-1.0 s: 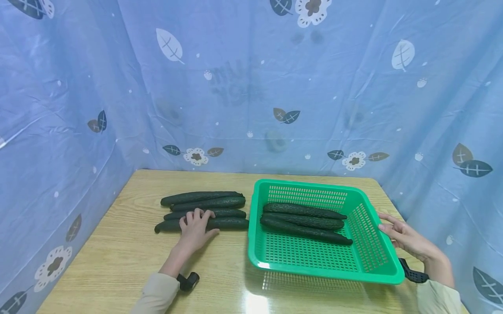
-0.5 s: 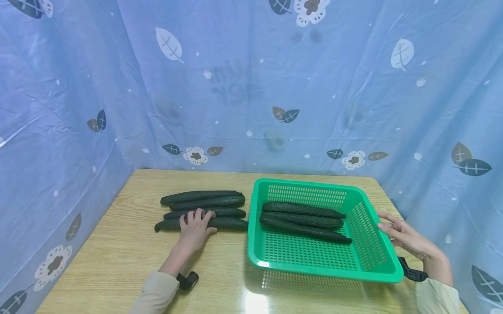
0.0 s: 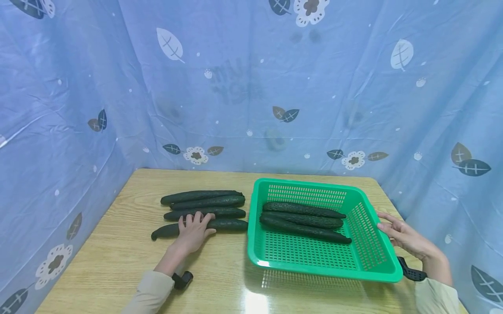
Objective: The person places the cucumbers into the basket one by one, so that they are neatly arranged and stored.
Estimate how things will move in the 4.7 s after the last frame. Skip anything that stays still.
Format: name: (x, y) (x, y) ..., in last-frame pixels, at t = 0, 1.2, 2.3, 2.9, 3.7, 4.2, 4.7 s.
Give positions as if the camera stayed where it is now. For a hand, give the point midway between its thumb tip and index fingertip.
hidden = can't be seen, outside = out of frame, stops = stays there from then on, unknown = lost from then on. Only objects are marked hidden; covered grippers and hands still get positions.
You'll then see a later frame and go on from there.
long dark green cucumber: (200, 227) (193, 202) (247, 191) (276, 196) (304, 213) (312, 218) (309, 230)
left hand: (216, 225) (210, 200) (265, 192) (293, 198) (324, 211) (330, 221) (326, 233)

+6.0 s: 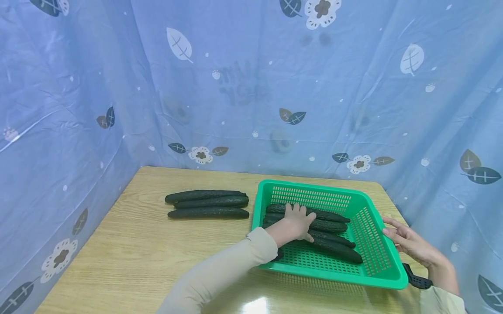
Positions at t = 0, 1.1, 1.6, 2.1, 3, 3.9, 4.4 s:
long dark green cucumber: (208, 212) (208, 212) (208, 212) (208, 212) (208, 214) (210, 206) (208, 201)
left hand: (316, 231) (288, 218) (258, 205) (229, 210) (217, 214) (220, 206) (218, 201)

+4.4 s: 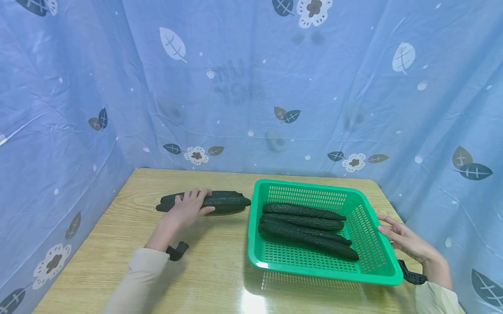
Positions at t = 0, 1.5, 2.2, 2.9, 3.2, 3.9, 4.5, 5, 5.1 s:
long dark green cucumber: (204, 202) (272, 206) (310, 228) (316, 244) (312, 246) (309, 247) (305, 251) stops
left hand: (214, 202) (281, 208) (319, 230) (328, 246) (325, 250) (320, 249) (311, 250) (307, 246) (305, 246)

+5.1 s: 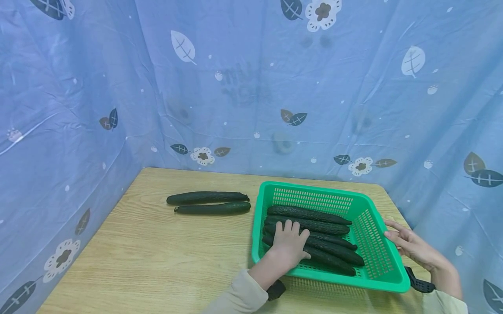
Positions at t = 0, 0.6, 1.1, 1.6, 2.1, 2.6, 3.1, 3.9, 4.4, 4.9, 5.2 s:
long dark green cucumber: (213, 208) (213, 208) (213, 208) (213, 208) (213, 208) (212, 211) (209, 210) (216, 204) (235, 207) (265, 218) (291, 229)
left hand: (310, 249) (290, 245) (258, 218) (227, 209) (222, 210) (224, 212) (221, 209) (231, 202) (250, 205) (280, 219) (302, 233)

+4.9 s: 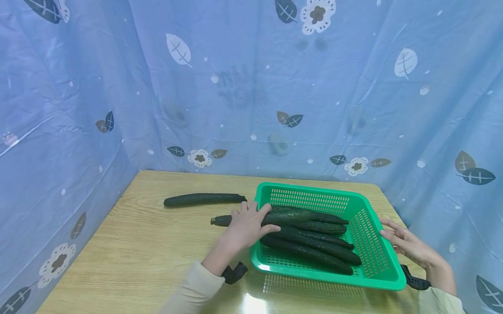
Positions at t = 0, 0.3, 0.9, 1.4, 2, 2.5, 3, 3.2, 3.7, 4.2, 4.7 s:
long dark green cucumber: (263, 219) (288, 229) (317, 247) (316, 253) (314, 254) (312, 255) (312, 260) (312, 264) stops
left hand: (277, 220) (299, 233) (333, 252) (334, 258) (331, 257) (329, 258) (323, 261) (319, 261) (297, 251) (277, 230) (258, 209)

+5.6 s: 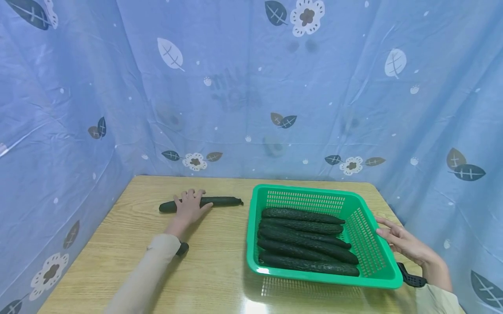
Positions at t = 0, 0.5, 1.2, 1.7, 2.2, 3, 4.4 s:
long dark green cucumber: (200, 202) (200, 202) (198, 197) (202, 187) (222, 182) (267, 185) (306, 216)
left hand: (209, 199) (207, 200) (205, 194) (209, 184) (229, 179) (274, 179) (315, 208)

